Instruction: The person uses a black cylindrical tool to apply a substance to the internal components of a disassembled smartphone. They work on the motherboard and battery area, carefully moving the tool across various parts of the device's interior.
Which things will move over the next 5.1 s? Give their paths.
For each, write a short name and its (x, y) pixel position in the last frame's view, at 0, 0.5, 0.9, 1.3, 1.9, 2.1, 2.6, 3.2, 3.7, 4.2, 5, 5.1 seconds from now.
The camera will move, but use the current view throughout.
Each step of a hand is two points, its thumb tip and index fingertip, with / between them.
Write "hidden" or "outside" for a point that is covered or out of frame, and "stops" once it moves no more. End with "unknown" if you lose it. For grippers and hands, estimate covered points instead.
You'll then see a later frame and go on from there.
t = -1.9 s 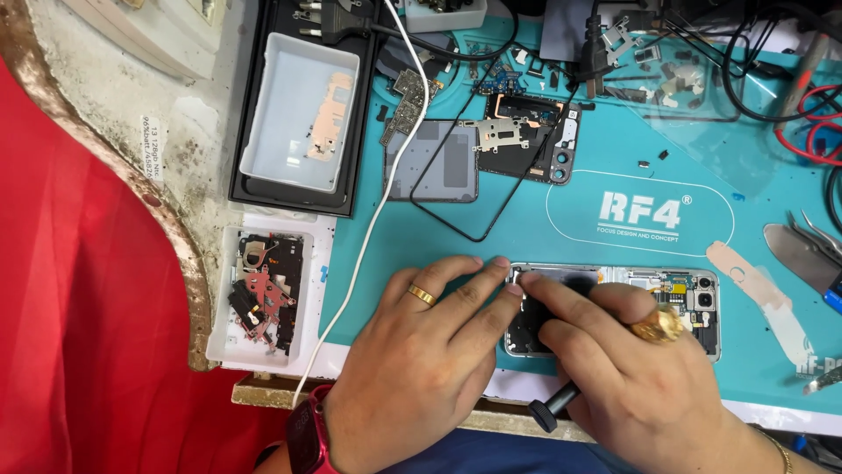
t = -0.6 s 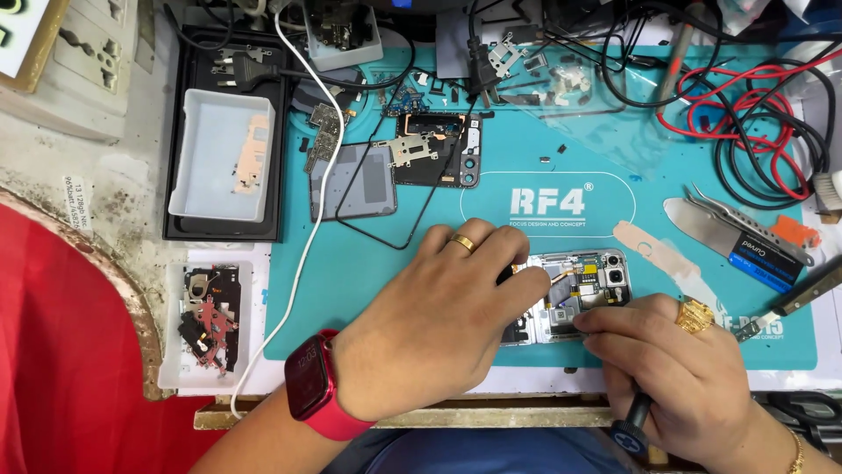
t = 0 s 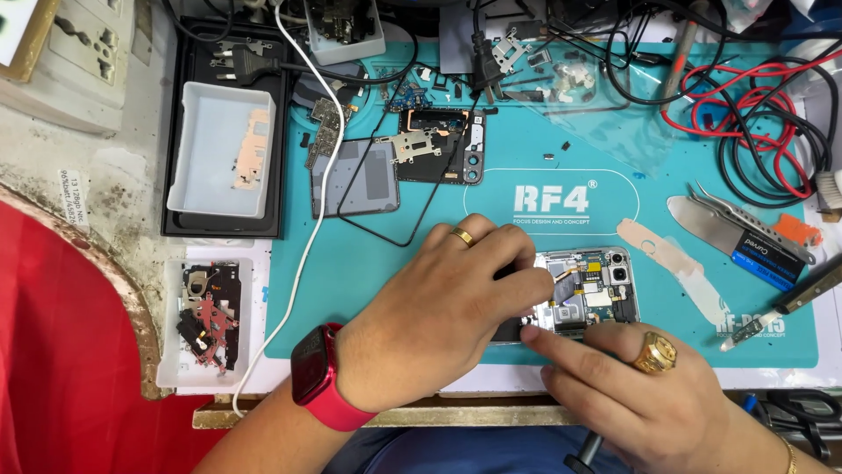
black precision screwdriver: (592, 444) (601, 426) (569, 375) (625, 332) (677, 266) (606, 396) (571, 401) (550, 394) (563, 391) (455, 302) (233, 120) (225, 125)
left hand: (490, 287)/(532, 297) (489, 285)/(524, 300) (496, 289)/(515, 301) (495, 290)/(530, 277) (484, 320)/(509, 324) (490, 344)/(516, 330) (501, 335)/(513, 318) (494, 344)/(503, 316) (492, 344)/(504, 317) (493, 345)/(499, 327) (494, 359)/(488, 337) (494, 358)/(486, 337)
right hand: (567, 389)/(560, 380) (586, 388)/(574, 361) (539, 331)/(544, 308) (573, 299)/(588, 275) (639, 257)/(634, 245) (607, 363)/(583, 326) (587, 374)/(571, 366) (569, 359)/(557, 354) (584, 364)/(564, 356) unknown

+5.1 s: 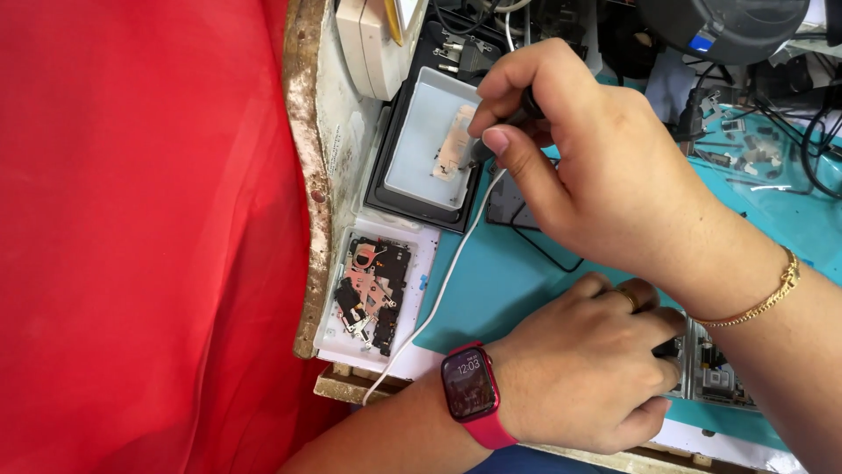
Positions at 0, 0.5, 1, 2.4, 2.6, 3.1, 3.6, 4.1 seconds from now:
black precision screwdriver: (507, 126) (490, 104) (497, 123) outside outside outside outside outside
left hand: (662, 407)/(644, 383) (662, 406)/(645, 385) (663, 404)/(648, 383) (737, 275)/(789, 244) (748, 248)/(773, 253) (680, 236)/(738, 220) (688, 242)/(750, 219) (673, 212)/(707, 194)
right hand: (500, 132)/(497, 99) (488, 106)/(482, 70) (489, 125)/(485, 95) outside outside outside outside outside

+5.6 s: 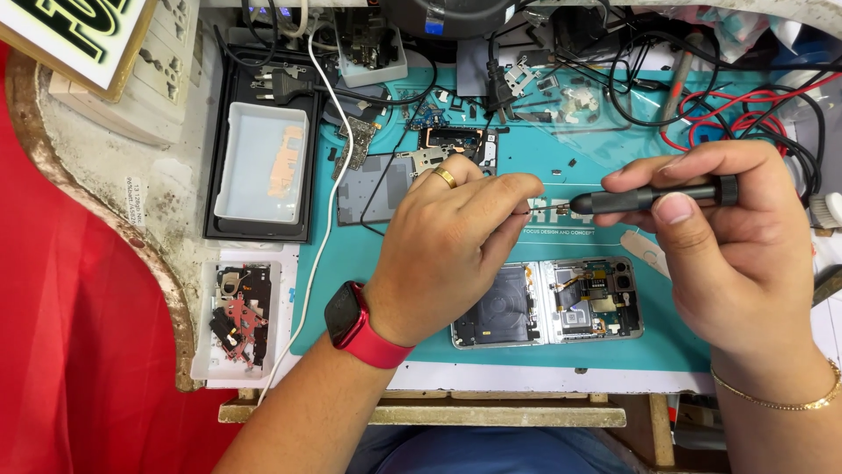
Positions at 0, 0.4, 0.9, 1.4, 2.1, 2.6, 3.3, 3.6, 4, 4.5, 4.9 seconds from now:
black precision screwdriver: (647, 198) (647, 198) (648, 198) (651, 201) (632, 255) (517, 294) (484, 288) (487, 291) (480, 299) (615, 175) (602, 188)
left hand: (518, 203)/(532, 198) (518, 203)/(531, 197) (521, 206)/(531, 200) (521, 208)/(533, 203) (441, 254)/(464, 220) (427, 334)/(446, 306) (406, 329)/(430, 304) (403, 331)/(431, 304) (432, 346)/(454, 317) (429, 345)/(461, 318) (433, 322)/(451, 298)
right hand: (667, 201)/(674, 177) (668, 201)/(674, 179) (667, 202)/(673, 179) (668, 205)/(674, 179) (645, 265)/(674, 203) (527, 303)/(524, 257) (470, 306)/(488, 267) (473, 313)/(478, 269) (463, 315)/(482, 279) (602, 188)/(634, 173) (604, 187)/(633, 177)

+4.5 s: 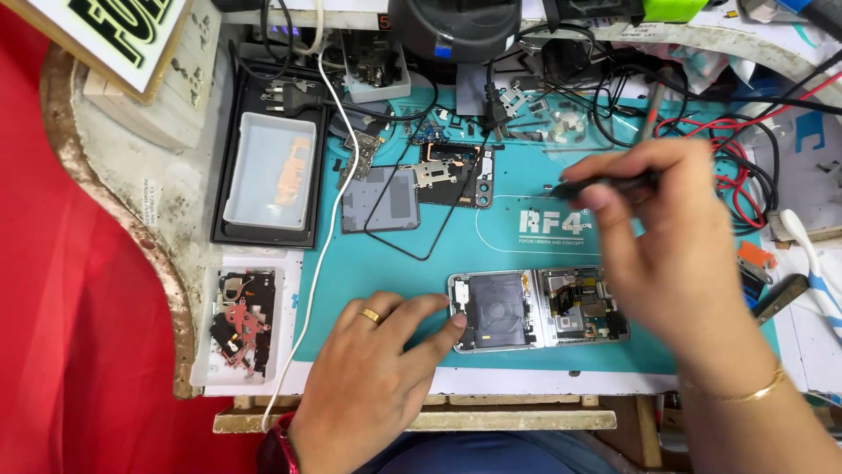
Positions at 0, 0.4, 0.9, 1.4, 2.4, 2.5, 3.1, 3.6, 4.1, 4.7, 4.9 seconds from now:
black precision screwdriver: (603, 186) (591, 199) (544, 281) (535, 303) (558, 309) (547, 330) (529, 343) (536, 334) (553, 316) (546, 320) (544, 322)
left hand: (428, 348)/(460, 320) (434, 324)/(451, 301) (460, 333)/(456, 319) (452, 330)/(444, 335) (442, 326)/(442, 305) (441, 330)/(445, 305) (448, 344)/(445, 299) (449, 342)/(447, 301) (467, 346)/(462, 343) stops
right hand: (592, 197)/(620, 184) (592, 197)/(618, 189) (557, 274)/(563, 258) (545, 311)/(558, 284) (557, 323)/(579, 278) (546, 340)/(560, 292) (527, 357)/(528, 313) (536, 349)/(542, 304) (555, 324)/(582, 284) (547, 328)/(571, 289) (546, 330)/(570, 292)

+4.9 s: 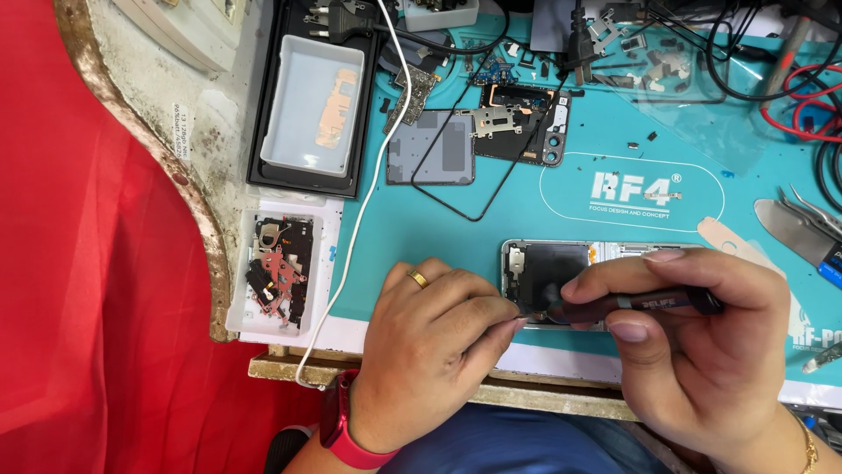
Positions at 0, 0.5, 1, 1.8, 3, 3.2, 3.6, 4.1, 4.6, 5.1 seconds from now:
black precision screwdriver: (629, 304) (626, 316) (594, 324) (595, 330) (556, 330) (570, 325) (559, 328) (565, 283) (690, 236) (808, 191)
left hand: (521, 314)/(513, 318) (496, 314)/(512, 273) (505, 312)/(507, 271) (506, 314)/(505, 269) (483, 300)/(492, 263) (487, 302)/(496, 263) (501, 306)/(503, 262) (502, 311)/(505, 267) (504, 312)/(506, 266) (497, 300)/(500, 268)
right hand: (629, 314)/(670, 272) (615, 331)/(647, 280) (587, 338)/(596, 289) (589, 343)/(594, 296) (554, 358)/(563, 312) (581, 353)/(575, 291) (579, 355)/(563, 308) (553, 364)/(541, 326) (568, 370)/(536, 340) (754, 203)/(747, 181)

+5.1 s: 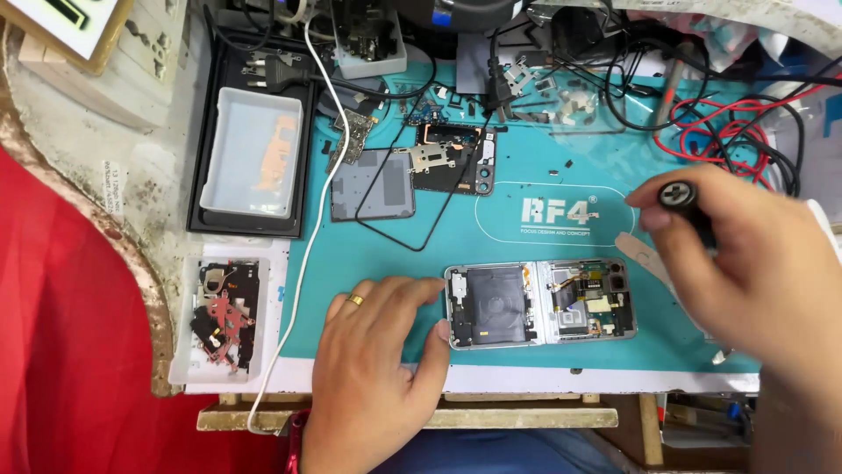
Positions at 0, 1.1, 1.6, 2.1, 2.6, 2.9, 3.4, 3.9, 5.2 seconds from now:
black precision screwdriver: (687, 208) (646, 254) (637, 268) (618, 276) (580, 272) (573, 276) (566, 282) (550, 278) (547, 286)
left hand: (439, 326)/(439, 295) (512, 337)/(532, 311) (509, 338)/(531, 315) (500, 335)/(525, 318) (500, 336)/(526, 317) (503, 335)/(524, 314) (502, 333)/(523, 314) (504, 332)/(524, 314) (511, 331)/(530, 314)
right hand: (648, 220)/(641, 201) (614, 270)/(590, 235) (597, 273)/(589, 279) (584, 284)/(578, 285) (549, 281)/(562, 299) (539, 288)/(555, 307) (566, 292)/(557, 301) (557, 284)/(536, 283) (560, 292)/(544, 286)

